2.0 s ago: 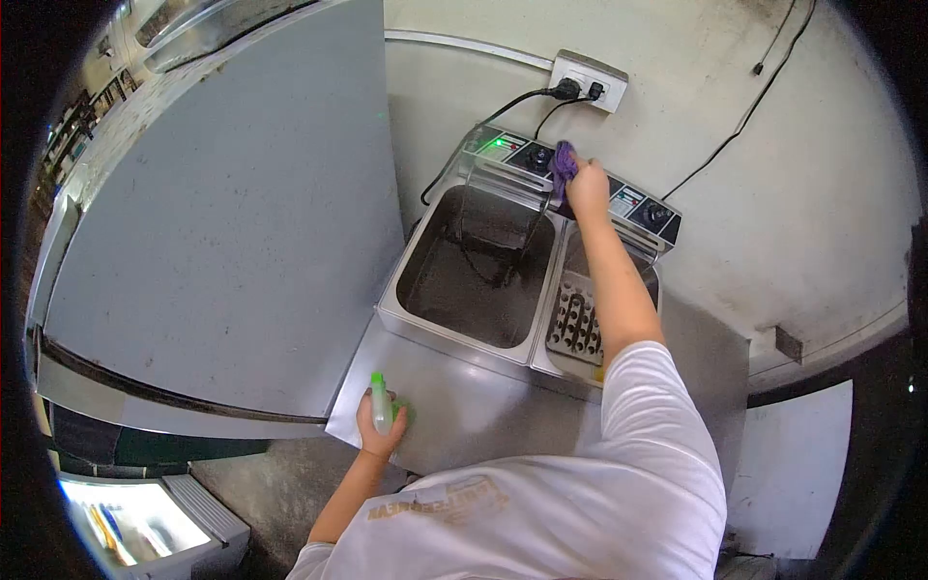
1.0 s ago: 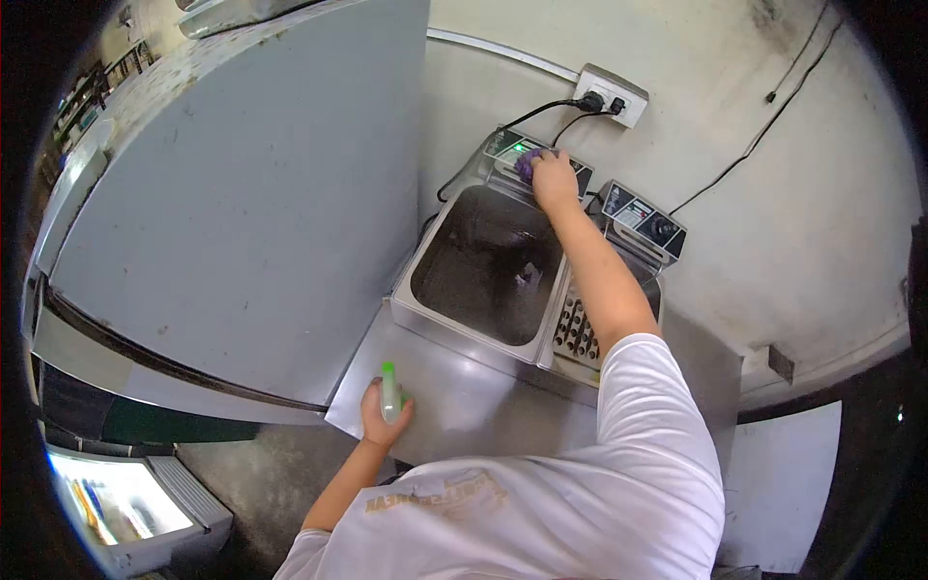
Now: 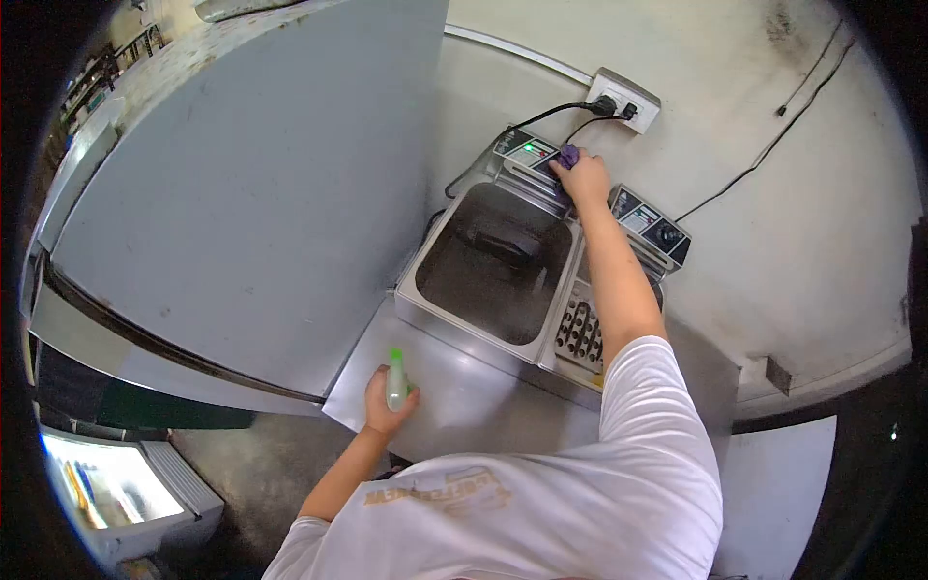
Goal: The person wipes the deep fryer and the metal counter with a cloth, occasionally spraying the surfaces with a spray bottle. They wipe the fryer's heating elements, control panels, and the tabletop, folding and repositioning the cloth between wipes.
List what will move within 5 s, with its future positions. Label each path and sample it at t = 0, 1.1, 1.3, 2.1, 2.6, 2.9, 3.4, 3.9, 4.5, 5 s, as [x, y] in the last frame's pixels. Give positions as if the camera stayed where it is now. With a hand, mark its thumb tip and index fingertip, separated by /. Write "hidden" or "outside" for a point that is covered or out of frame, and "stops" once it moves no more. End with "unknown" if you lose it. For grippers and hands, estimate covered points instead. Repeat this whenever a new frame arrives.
purple cloth: [568, 157] [521, 131] [511, 131] [509, 160] [508, 157] [532, 153] [584, 209] [635, 209] [637, 200] [666, 257]
green spray bottle: [396, 383] [397, 386] [397, 387] [394, 381] [379, 362] stops
left hand: [414, 388]/[399, 374] [417, 387]/[403, 374] [417, 388]/[401, 376] [413, 386]/[400, 369] [398, 368]/[383, 351] [397, 364]/[382, 350] [398, 363]/[385, 349] [396, 363]/[384, 350] [395, 361]/[383, 347] [393, 363]/[378, 341]
right hand: [560, 158]/[580, 151] [511, 142]/[516, 118] [502, 146]/[498, 124] [514, 170]/[510, 148] [508, 162]/[512, 146] [535, 147]/[539, 148] [593, 193]/[597, 187] [623, 225]/[626, 196] [630, 212]/[630, 187] [672, 273]/[667, 250]

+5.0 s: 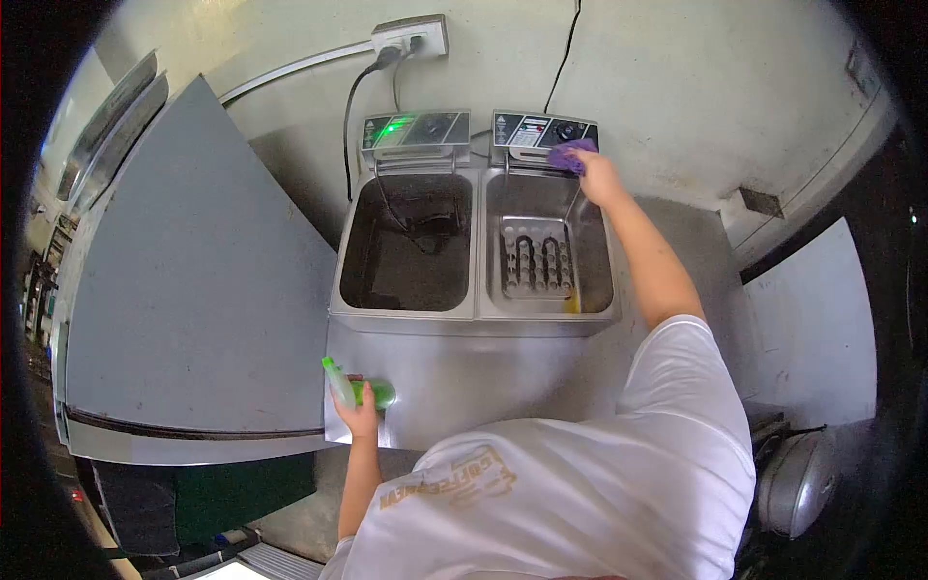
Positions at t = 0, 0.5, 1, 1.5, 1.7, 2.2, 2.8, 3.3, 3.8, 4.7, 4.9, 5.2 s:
purple cloth: [570, 155] [557, 125] [564, 141] [600, 133] [571, 121] [570, 125] [540, 116] [592, 135] [540, 146] [565, 120] [556, 121] [552, 130]
right hand: [585, 167]/[568, 148] [551, 122]/[553, 111] [567, 163]/[561, 148] [608, 118]/[614, 123] [555, 118]/[568, 106] [581, 128]/[564, 113] [554, 116]/[537, 112] [594, 141]/[586, 131] [553, 146]/[536, 133] [553, 122]/[568, 114] [559, 129]/[559, 113] [557, 123]/[547, 118]

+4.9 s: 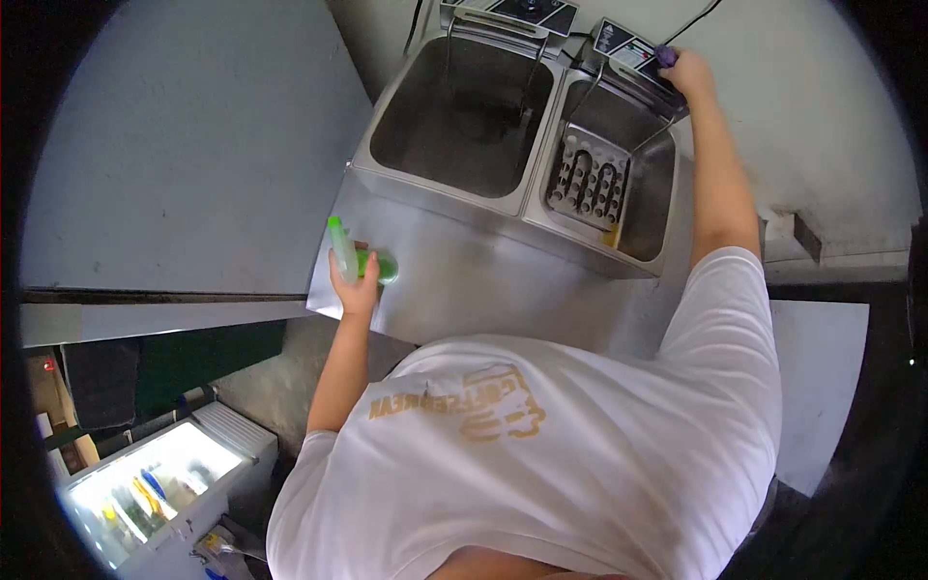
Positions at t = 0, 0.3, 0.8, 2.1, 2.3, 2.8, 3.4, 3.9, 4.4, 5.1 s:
purple cloth: [666, 58] [658, 63] [702, 243] [644, 278] [649, 292] [634, 289] stops
green spray bottle: [358, 260] [361, 254] [397, 246] [425, 275] stops
black power cord with loose plug: hidden hidden [333, 133] [347, 127] [345, 128] [353, 124] [369, 103] [364, 105] [374, 112] [366, 80]
left hand: [374, 251]/[356, 241] [374, 253]/[356, 246] [374, 257]/[349, 243] [352, 169]/[353, 163] [347, 171]/[348, 155] [342, 173]/[345, 154] [361, 187]/[356, 165] [376, 222]/[358, 197] [366, 178]/[366, 178] [356, 94]/[375, 95]
right hand: [666, 66]/[671, 52] [666, 59]/[657, 51] [707, 236]/[719, 226] [658, 274]/[685, 256] [658, 282]/[663, 274] [642, 278]/[647, 272] stops

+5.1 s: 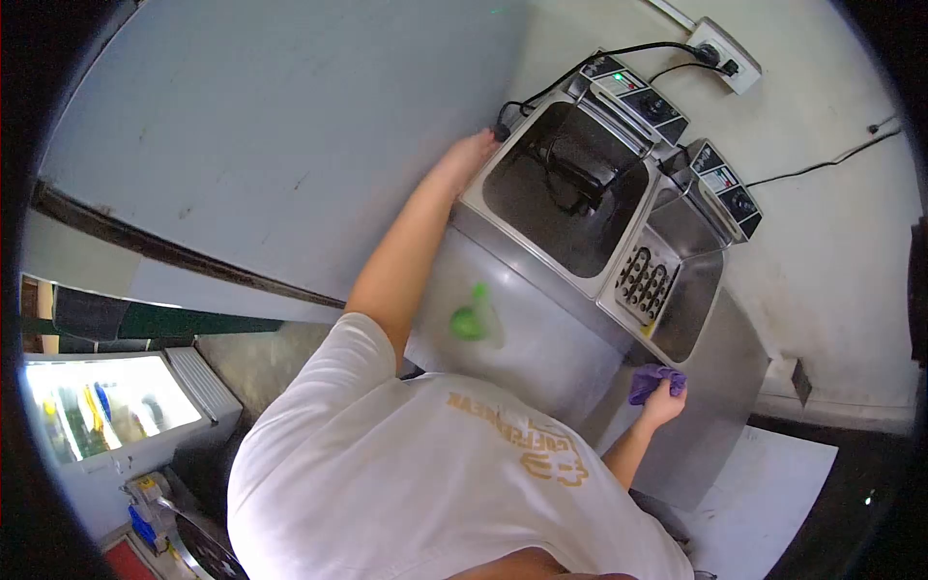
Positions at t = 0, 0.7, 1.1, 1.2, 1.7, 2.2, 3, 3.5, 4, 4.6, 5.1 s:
purple cloth: [654, 381] [652, 384] [651, 381] [652, 380] [652, 377] [650, 387] [599, 370] [466, 257] [439, 331] [624, 445] [647, 410]
green spray bottle: [474, 318] [474, 318] [474, 318] [474, 318] [474, 318] [474, 318] [464, 322] [383, 345] [393, 345] [441, 308] [419, 309]
left hand: [485, 125]/[496, 133] [516, 135]/[519, 126] [491, 204]/[492, 196] [491, 205]/[492, 196] [485, 212]/[487, 205] [474, 269]/[492, 237] [488, 360]/[488, 331] [407, 375]/[406, 342] [428, 393]/[428, 357] [470, 333]/[467, 307] [438, 330]/[430, 305]
right hand: [667, 376]/[674, 373] [665, 377]/[680, 371] [666, 375]/[680, 369] [665, 373]/[679, 367] [668, 370]/[678, 369] [665, 385]/[672, 381] [573, 371]/[609, 357] [437, 261]/[467, 236] [415, 361]/[406, 337] [622, 457]/[622, 443] [677, 424]/[669, 398]

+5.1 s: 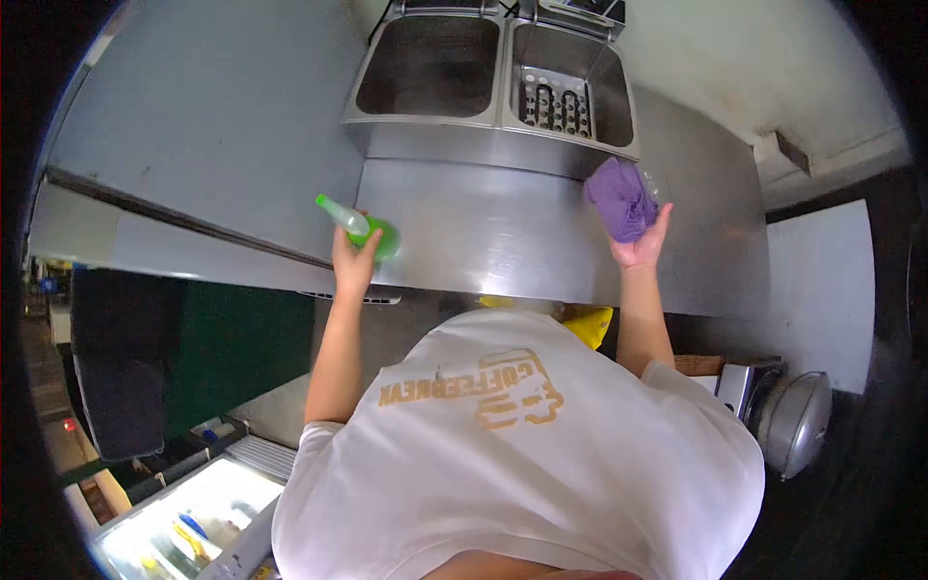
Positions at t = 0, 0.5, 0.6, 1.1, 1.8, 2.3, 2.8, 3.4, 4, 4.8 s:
purple cloth: [621, 199] [446, 222] [467, 207] [626, 170] [530, 142] [400, 128] [447, 142] [476, 155] [383, 156] [648, 212]
left hand: [378, 229]/[361, 213] [448, 223]/[460, 208] [455, 204]/[469, 198] [602, 152]/[595, 154] [476, 130]/[482, 129] [355, 123]/[362, 117] [443, 131]/[434, 140] [447, 151]/[442, 148] [369, 154]/[365, 159] [637, 197]/[632, 196]
right hand: [660, 196]/[632, 175] [454, 237]/[451, 217] [474, 230]/[466, 209] [620, 126]/[622, 108] [621, 128]/[623, 115] [623, 129]/[626, 115] [623, 130]/[622, 116] [624, 129]/[623, 115] [621, 130]/[623, 121] [622, 126]/[622, 113]

